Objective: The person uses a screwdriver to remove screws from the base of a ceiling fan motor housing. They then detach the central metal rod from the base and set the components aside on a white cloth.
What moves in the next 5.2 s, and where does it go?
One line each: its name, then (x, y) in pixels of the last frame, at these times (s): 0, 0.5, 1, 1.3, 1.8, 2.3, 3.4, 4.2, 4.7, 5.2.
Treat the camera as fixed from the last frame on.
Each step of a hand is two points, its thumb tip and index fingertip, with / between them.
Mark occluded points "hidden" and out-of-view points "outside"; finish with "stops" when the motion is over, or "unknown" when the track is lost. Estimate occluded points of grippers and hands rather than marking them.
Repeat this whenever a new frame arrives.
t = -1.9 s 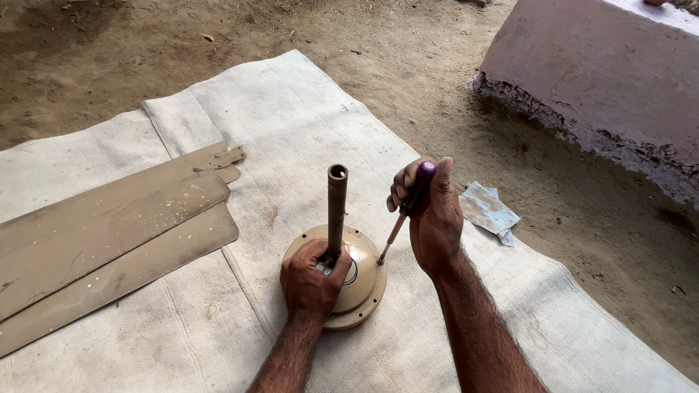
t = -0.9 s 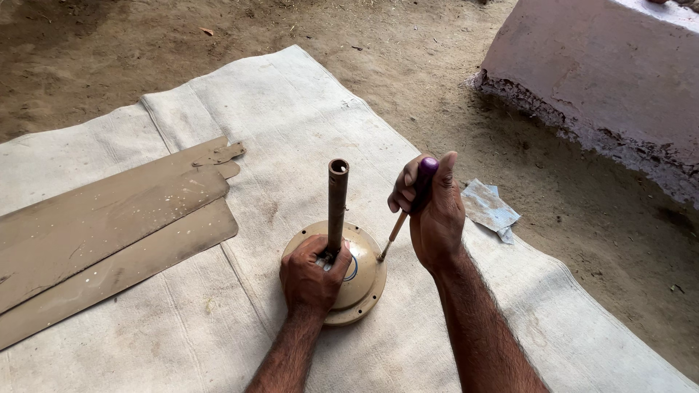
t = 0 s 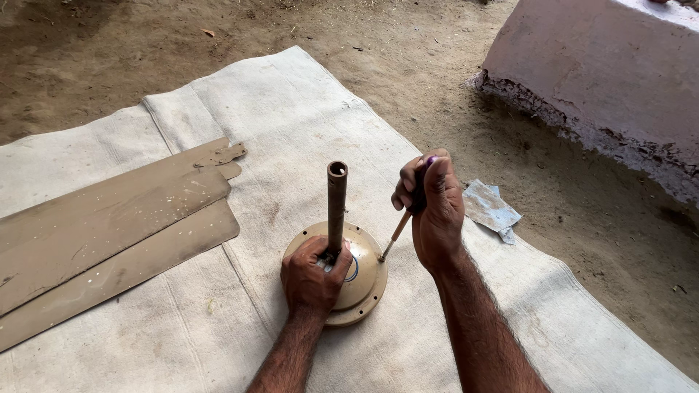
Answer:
purple-handled screwdriver: (412, 205) (418, 200) (460, 265) (458, 263) (455, 260) (472, 262) (442, 269) (429, 274) stops
left hand: (349, 244)/(340, 251) (349, 244)/(341, 251) (351, 244)/(342, 249) (351, 245)/(342, 250) (349, 244)/(341, 249) (349, 244)/(341, 252) (285, 257)/(277, 251) (295, 281)/(279, 263) (301, 277)/(280, 264) (311, 275)/(282, 267)
right hand: (447, 164)/(418, 173) (380, 208)/(393, 213) (384, 262)/(400, 254) (383, 262)/(398, 254) (383, 260)/(394, 250) (406, 248)/(412, 241) (382, 252)/(395, 253) (380, 255)/(398, 256) (379, 251)/(393, 249) (379, 251)/(390, 250)

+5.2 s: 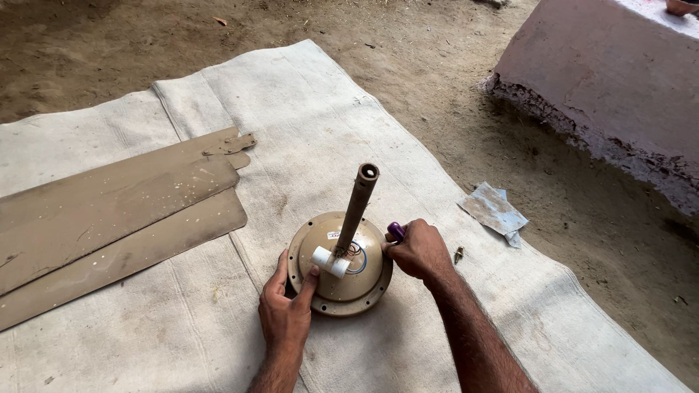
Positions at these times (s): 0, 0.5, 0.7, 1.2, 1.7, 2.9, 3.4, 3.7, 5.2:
purple-handled screwdriver: (435, 270) (440, 269) (439, 269) (436, 269) (435, 270) (432, 267) (433, 266) (432, 266) (413, 259)
left hand: (315, 267)/(286, 258) (293, 267)/(284, 264) (285, 271)/(280, 272) (284, 272)/(285, 283) (285, 274)/(288, 282) (340, 253)/(334, 234) (349, 260)/(337, 242) (350, 264)/(329, 243) (335, 255)/(324, 246)
right hand: (384, 247)/(394, 247) (386, 239)/(400, 251) (387, 236)/(402, 257) (382, 232)/(399, 260) (383, 233)/(400, 260) (378, 236)/(383, 223) (379, 236)/(382, 225) (378, 236)/(383, 226) (351, 250)/(356, 244)

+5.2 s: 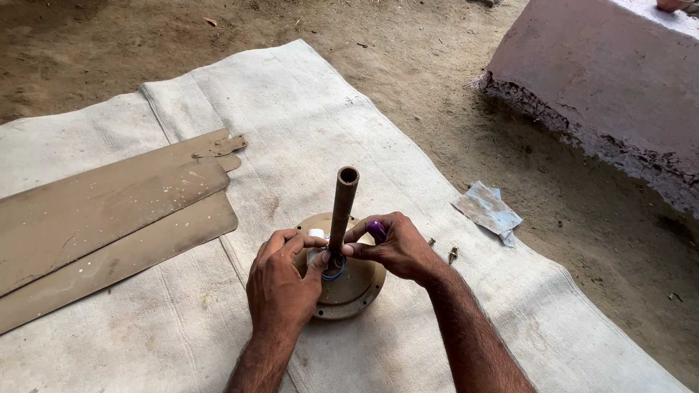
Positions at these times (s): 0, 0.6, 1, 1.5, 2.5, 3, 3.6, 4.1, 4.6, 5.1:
left hand: (329, 259)/(318, 250) (329, 258)/(320, 243) (326, 257)/(318, 245) (339, 254)/(328, 236) (322, 259)/(324, 240) (327, 258)/(321, 247) (332, 255)/(334, 249) (331, 255)/(335, 253) (336, 264)/(330, 243) (331, 265)/(331, 237)
right hand: (345, 253)/(352, 247) (343, 257)/(345, 241) (347, 254)/(348, 245) (343, 256)/(342, 247) (340, 261)/(341, 247) (341, 268)/(341, 251) (344, 269)/(350, 252) (345, 270)/(355, 256) (350, 250)/(347, 245) (359, 238)/(357, 232)

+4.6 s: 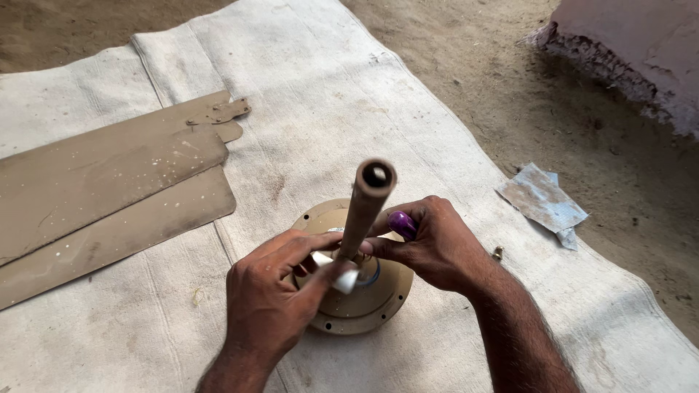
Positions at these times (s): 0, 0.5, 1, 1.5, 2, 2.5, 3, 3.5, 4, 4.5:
purple-handled screwdriver: (431, 257) (441, 249) (437, 259) (430, 261) (429, 257) (428, 259) (436, 250) (431, 254) (426, 261) (438, 244)
left hand: (346, 263)/(341, 237) (341, 263)/(343, 229) (350, 267)/(344, 243) (349, 264)/(345, 240) (344, 262)/(342, 247) (345, 264)/(343, 248) (366, 276)/(348, 235) (355, 267)/(347, 238) (352, 271)/(344, 234) (362, 272)/(337, 242)
right hand: (364, 248)/(361, 239) (375, 232)/(374, 224) (369, 252)/(368, 244) (370, 249)/(367, 237) (369, 242)/(372, 236) (369, 241)/(364, 233) (373, 230)/(382, 233) (372, 246)/(367, 233) (372, 264)/(363, 209) (382, 223)/(377, 205)

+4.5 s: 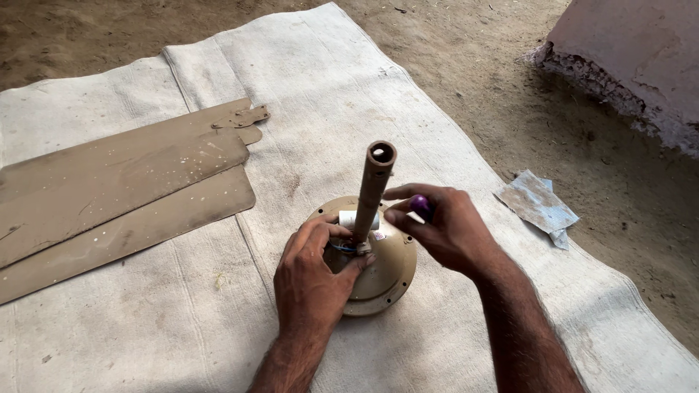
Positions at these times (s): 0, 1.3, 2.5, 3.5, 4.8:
beige ceiling fan motor with metal rod: (358, 250) (360, 251) (360, 248) (343, 228) (321, 219)
purple-handled screwdriver: (443, 238) (463, 236) (479, 214) (477, 211) (453, 206)
left hand: (372, 264)/(348, 235) (379, 261)/(348, 212) (384, 222)/(375, 229) (314, 168)/(330, 180) (259, 147)/(283, 160)
right hand: (391, 218)/(386, 202) (449, 161)/(429, 172) (453, 177)/(468, 175) (462, 155)/(451, 168) (466, 160)/(444, 175)

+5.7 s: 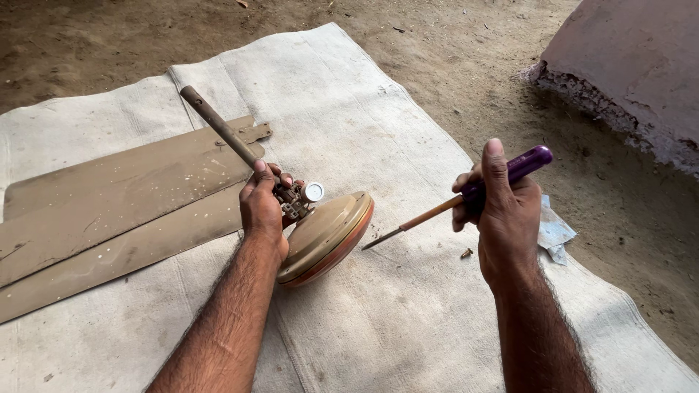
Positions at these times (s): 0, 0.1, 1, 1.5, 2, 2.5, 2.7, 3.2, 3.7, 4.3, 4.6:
beige ceiling fan motor with metal rod: (317, 230) (317, 230) (298, 240) (293, 255) (290, 256) (278, 279) (290, 286) (310, 277) (328, 243) (323, 238) (320, 239)
purple-handled screwdriver: (459, 200) (455, 199) (457, 194) (435, 193) (435, 193) (429, 196) (431, 202) (440, 203) (481, 199) (445, 243) (417, 258)
left hand: (257, 158)/(281, 173) (257, 160)/(282, 173) (201, 182)/(238, 192) (194, 195)/(232, 210) (190, 196)/(227, 213) (178, 209)/(214, 235) (199, 202)/(235, 232) (233, 194)/(267, 225) (257, 167)/(290, 191) (245, 168)/(279, 189) (235, 173)/(272, 193)
right hand: (496, 149)/(475, 183) (494, 150)/(470, 184) (490, 147)/(466, 181) (469, 149)/(446, 184) (469, 150)/(445, 183) (458, 152)/(439, 185) (449, 157)/(436, 192) (450, 155)/(440, 195) (518, 142)/(491, 181) (430, 185)/(420, 210) (393, 206)/(383, 218)

